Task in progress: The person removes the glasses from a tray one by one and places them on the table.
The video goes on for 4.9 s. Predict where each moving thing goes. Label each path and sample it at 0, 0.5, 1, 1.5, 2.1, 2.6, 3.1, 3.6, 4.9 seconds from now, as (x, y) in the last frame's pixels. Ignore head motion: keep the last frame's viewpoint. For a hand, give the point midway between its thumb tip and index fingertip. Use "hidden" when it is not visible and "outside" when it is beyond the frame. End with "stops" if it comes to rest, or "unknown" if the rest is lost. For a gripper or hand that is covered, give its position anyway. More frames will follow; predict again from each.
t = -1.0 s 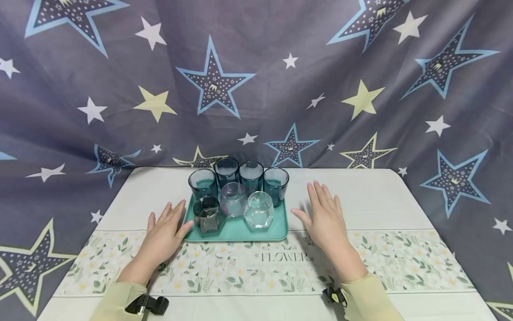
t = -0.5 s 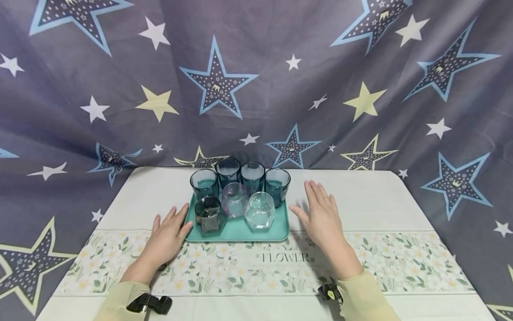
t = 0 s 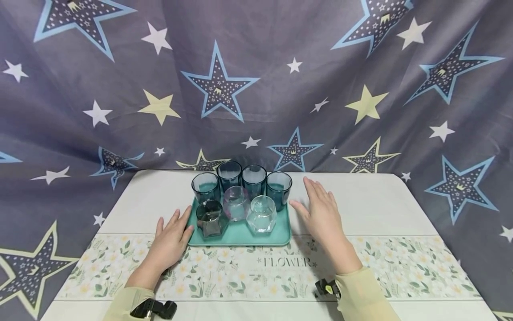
blue glass tumbler: (278, 191) (278, 191) (278, 191) (278, 191) (282, 188) (283, 188) (289, 185) (303, 183) (308, 185)
right hand: (293, 189) (283, 183) (281, 183) (282, 182) (281, 181) (281, 183) (288, 179) (302, 176) (308, 178)

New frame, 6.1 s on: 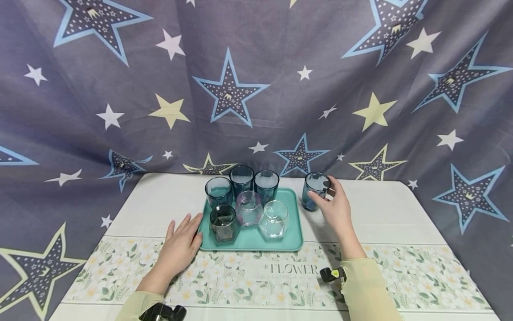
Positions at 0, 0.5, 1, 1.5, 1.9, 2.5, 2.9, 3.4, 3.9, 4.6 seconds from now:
blue glass tumbler: (267, 186) (267, 186) (267, 186) (267, 186) (267, 186) (267, 186) (267, 183) (267, 183) (267, 185) (277, 180)
right hand: (315, 183) (309, 174) (277, 173) (264, 180) (263, 180) (263, 178) (263, 179) (262, 180) (264, 180) (274, 174)

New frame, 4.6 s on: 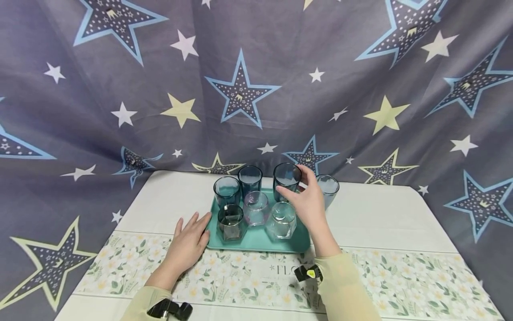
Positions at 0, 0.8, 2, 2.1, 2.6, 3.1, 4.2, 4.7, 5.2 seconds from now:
blue glass tumbler: (286, 181) (322, 186) (355, 195) (356, 195) (352, 195) (348, 196) stops
right hand: (283, 175) (320, 176) (355, 187) (356, 186) (352, 186) (349, 187) (348, 189) (348, 186) (327, 171)

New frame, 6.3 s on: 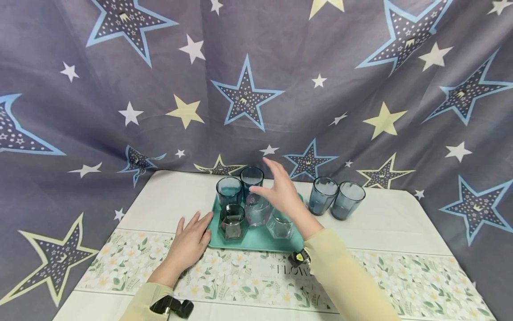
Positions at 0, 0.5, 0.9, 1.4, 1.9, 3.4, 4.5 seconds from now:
blue glass tumbler: (252, 180) (252, 180) (252, 181) (252, 181) (253, 181) (281, 173) (322, 193)
right hand: (252, 172) (244, 175) (244, 176) (246, 175) (247, 176) (279, 166) (320, 188)

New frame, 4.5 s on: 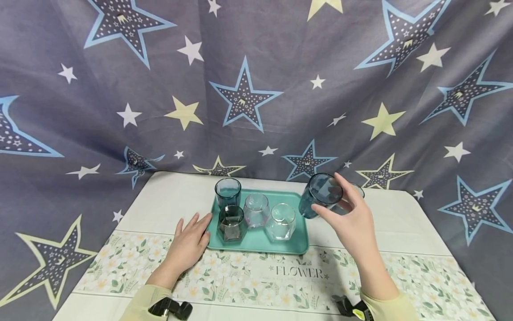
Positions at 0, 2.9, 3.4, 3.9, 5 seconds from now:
blue glass tumbler: (321, 194) (382, 205) (376, 205) (372, 205) (371, 204)
right hand: (319, 189) (384, 193) (377, 196) (373, 196) (372, 194)

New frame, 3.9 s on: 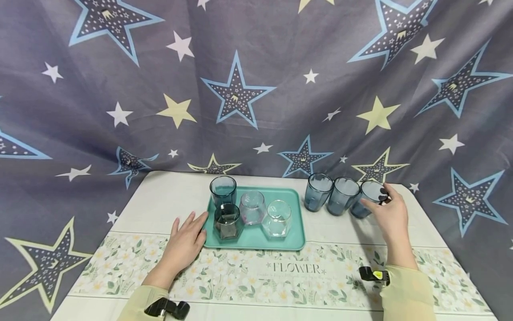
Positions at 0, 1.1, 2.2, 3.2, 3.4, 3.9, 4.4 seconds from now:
right hand: (368, 190) (368, 188) (309, 168) (243, 177) (234, 179) (222, 182) (217, 184)

